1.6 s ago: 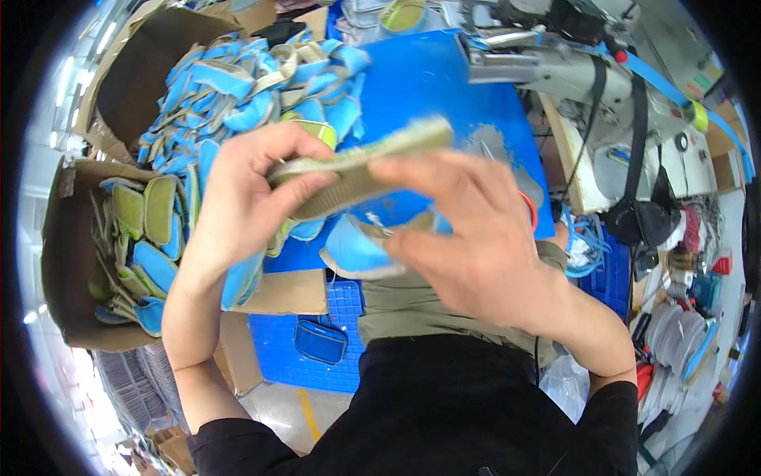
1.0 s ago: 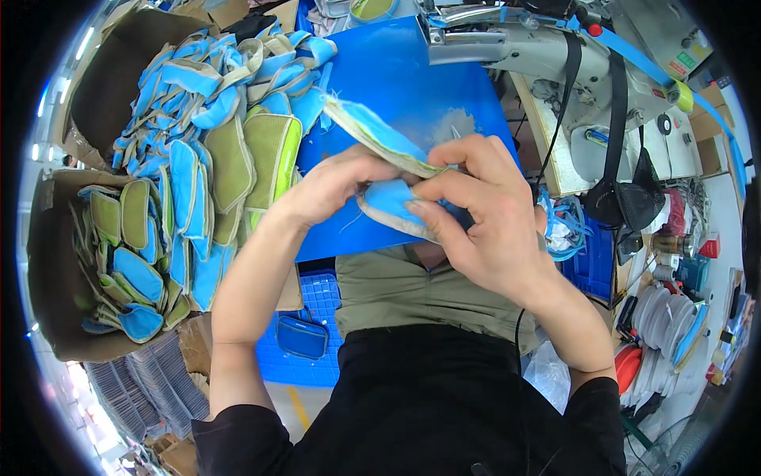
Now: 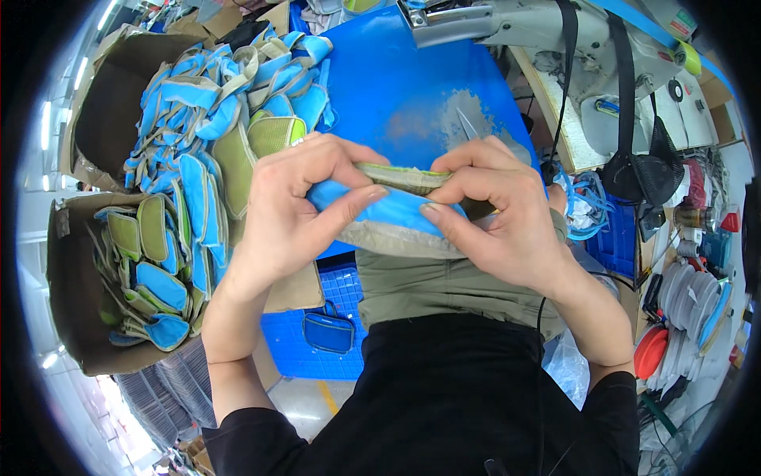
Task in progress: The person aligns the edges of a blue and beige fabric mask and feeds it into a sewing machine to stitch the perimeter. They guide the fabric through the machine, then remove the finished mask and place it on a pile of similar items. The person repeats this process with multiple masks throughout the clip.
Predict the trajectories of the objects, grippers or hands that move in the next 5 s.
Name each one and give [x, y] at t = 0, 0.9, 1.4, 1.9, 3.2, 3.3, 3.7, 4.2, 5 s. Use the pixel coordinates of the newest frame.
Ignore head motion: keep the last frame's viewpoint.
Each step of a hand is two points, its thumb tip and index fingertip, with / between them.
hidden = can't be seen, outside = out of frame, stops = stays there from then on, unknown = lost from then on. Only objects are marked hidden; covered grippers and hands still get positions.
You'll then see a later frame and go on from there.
blue and beige fabric zipper loop: [392, 219] [394, 229] [398, 242] [379, 145] [388, 55] [386, 56] [385, 35] [386, 34] [424, 102]
olive green and blue mesh panel: [402, 180] [401, 208] [414, 212] [469, 197] [428, 107] [429, 108] [436, 86] [443, 92] [446, 71]
left hand: [372, 198]/[363, 191] [372, 218]/[356, 221] [371, 216]/[340, 213] [374, 97]/[358, 74] outside outside outside [422, 91]/[409, 65] [466, 219]/[487, 207]
right hand: [438, 214]/[443, 205] [433, 222]/[462, 225] [438, 242]/[415, 213] [424, 136]/[405, 124] [421, 27]/[416, 36] [421, 26]/[418, 35] [435, 26]/[425, 29] [435, 34]/[421, 43] [467, 121]/[444, 137]

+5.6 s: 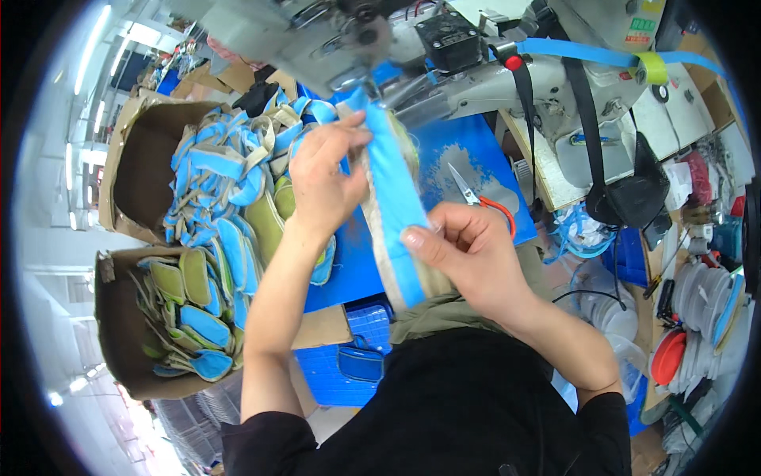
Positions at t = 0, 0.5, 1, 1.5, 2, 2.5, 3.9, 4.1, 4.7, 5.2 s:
blue and beige fabric zipper loop: [395, 202] [370, 189] [378, 157] [382, 158] [379, 175] [363, 163] [369, 165] [378, 158] [387, 164] [360, 167]
olive green and blue mesh panel: [409, 152] [389, 137] [401, 142] [404, 138] [395, 128] [386, 133] [392, 160] [391, 156] [388, 145] [386, 136]
left hand: [363, 146]/[365, 134] [354, 145]/[343, 128] [395, 169]/[389, 149] [386, 160]/[389, 141] [384, 149]/[383, 135] [384, 159]/[367, 139] [383, 164]/[374, 145] [381, 169]/[387, 151] [376, 150]/[385, 133] [356, 135]/[347, 127]
right hand: [410, 240]/[420, 255] [403, 175]/[416, 168] [398, 168]/[397, 158] [401, 165]/[399, 156] [401, 181]/[398, 199] [375, 156]/[389, 143] [377, 153]/[389, 145] [390, 158]/[398, 142] [399, 156]/[396, 139] [385, 153]/[385, 137]

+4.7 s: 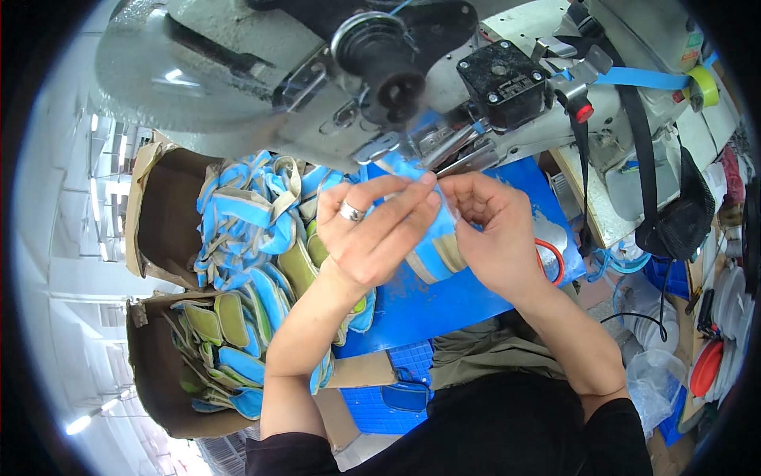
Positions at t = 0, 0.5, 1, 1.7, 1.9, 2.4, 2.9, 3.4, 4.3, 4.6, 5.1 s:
blue and beige fabric zipper loop: [430, 226] [401, 234] [431, 226] [414, 261] [414, 242] [390, 243] [418, 246] [433, 234] [388, 232] [423, 230] [411, 212]
olive green and blue mesh panel: [431, 205] [428, 194] [434, 207] [444, 226] [441, 207] [430, 221] [443, 204] [437, 205] [426, 209] stops
left hand: [417, 212]/[427, 194] [393, 198]/[381, 191] [425, 222]/[428, 202] [414, 210]/[410, 186] [423, 217]/[410, 187] [404, 205]/[401, 195] [438, 236]/[430, 208] [425, 222]/[430, 192] [416, 207]/[401, 184] [421, 221]/[423, 199] [378, 209]/[395, 197]
right hand: [442, 212]/[437, 193] [428, 214]/[426, 192] [443, 215]/[434, 196] [439, 298]/[454, 300] [445, 213]/[446, 197] [434, 225]/[427, 208] [437, 223]/[432, 208] [440, 206]/[431, 190] [426, 210]/[428, 199] [431, 210]/[432, 200] [427, 200]/[431, 181]

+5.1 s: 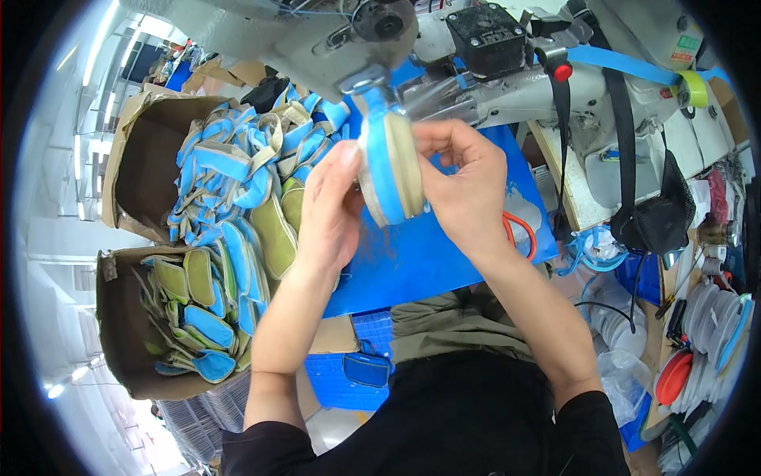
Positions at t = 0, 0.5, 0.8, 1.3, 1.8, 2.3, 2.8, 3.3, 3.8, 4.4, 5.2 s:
blue and beige fabric zipper loop: [388, 161] [385, 158] [387, 158] [387, 158] [393, 161] [401, 180] [405, 181] [365, 181] [364, 190] [396, 189] [398, 169]
olive green and blue mesh panel: [408, 162] [411, 165] [412, 153] [414, 134] [417, 132] [446, 212] [455, 213] [412, 167] [431, 185] [444, 207] [440, 184]
left hand: [355, 153]/[373, 145] [388, 143]/[390, 130] [406, 149]/[397, 129] [412, 147]/[397, 118] [417, 143]/[397, 115] [416, 136]/[391, 104] [419, 126]/[389, 100] [340, 145]/[358, 142] [365, 157]/[360, 145] [411, 184]/[414, 175] [410, 152]/[411, 149]
right hand: [405, 151]/[410, 134] [407, 163]/[416, 150] [416, 164]/[420, 151] [415, 156]/[418, 140] [416, 166]/[417, 136] [421, 159]/[415, 138] [428, 163]/[420, 145] [421, 213]/[429, 176] [443, 206]/[436, 181] [439, 227]/[434, 202] [437, 211]/[432, 186]

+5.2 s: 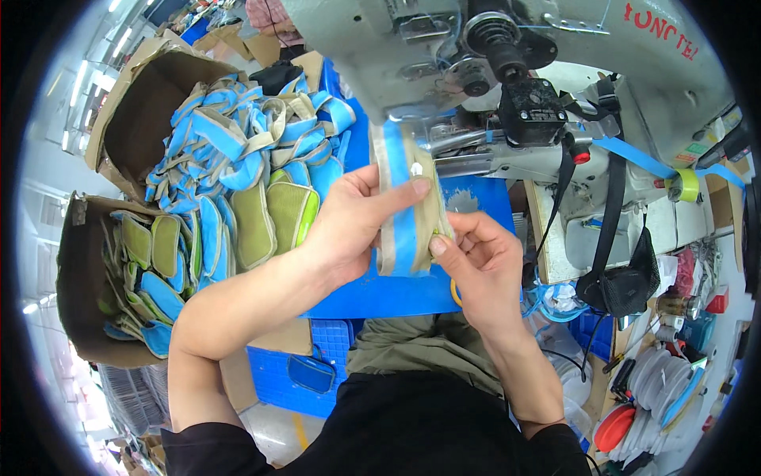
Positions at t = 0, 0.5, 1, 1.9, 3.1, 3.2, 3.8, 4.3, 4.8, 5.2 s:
blue and beige fabric zipper loop: [407, 196] [404, 191] [402, 175] [406, 173] [407, 183] [403, 176] [401, 175] [401, 174] [398, 167] [392, 167]
olive green and blue mesh panel: [442, 220] [439, 208] [434, 181] [437, 173] [442, 199] [437, 187] [430, 174] hidden hidden hidden
left hand: [424, 184]/[422, 180] [421, 161]/[420, 159] [384, 145]/[416, 147] [396, 135]/[391, 128] [428, 171]/[425, 169] [425, 159]/[423, 156] [400, 162]/[413, 160] [419, 179]/[422, 166] [416, 164]/[416, 149] [407, 169]/[408, 155]
right hand: [434, 244]/[434, 219] [431, 221]/[430, 198] [433, 219]/[449, 201] [425, 196]/[440, 225] [431, 218]/[434, 207] [425, 207]/[428, 196] [421, 206]/[429, 186] [424, 213]/[431, 179] [420, 192]/[428, 173] [416, 193]/[427, 180]

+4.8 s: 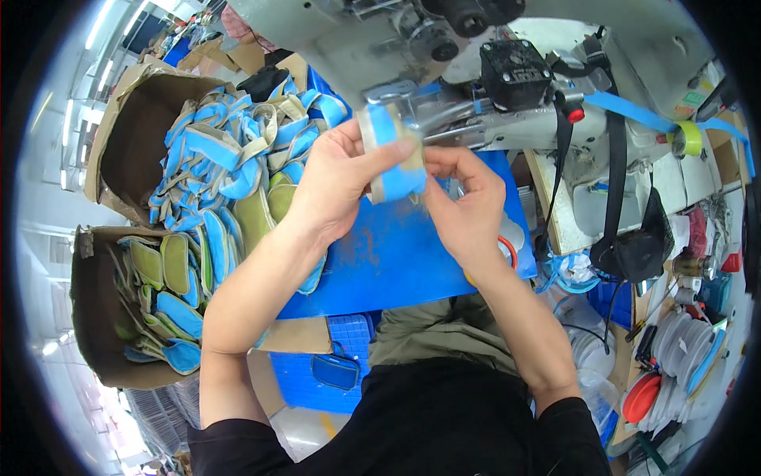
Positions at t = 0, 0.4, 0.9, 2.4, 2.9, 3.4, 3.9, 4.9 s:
blue and beige fabric zipper loop: [390, 152] [383, 153] [394, 158] [399, 169] [397, 170] [390, 175] [397, 169] [386, 173]
olive green and blue mesh panel: hidden hidden hidden [432, 166] [435, 163] [424, 172] [436, 188] [410, 157]
left hand: [407, 147]/[406, 132] [398, 153]/[398, 139] [412, 155]/[408, 133] [419, 145]/[404, 116] [417, 147]/[402, 122] [378, 145]/[398, 147] [413, 165]/[409, 152] [363, 140]/[383, 134]
right hand: [417, 175]/[421, 155] [412, 176]/[421, 162] [421, 186]/[422, 166] [426, 181]/[422, 154] [427, 177]/[424, 154] [424, 198]/[429, 173] [428, 203]/[433, 185] [421, 176]/[424, 158]

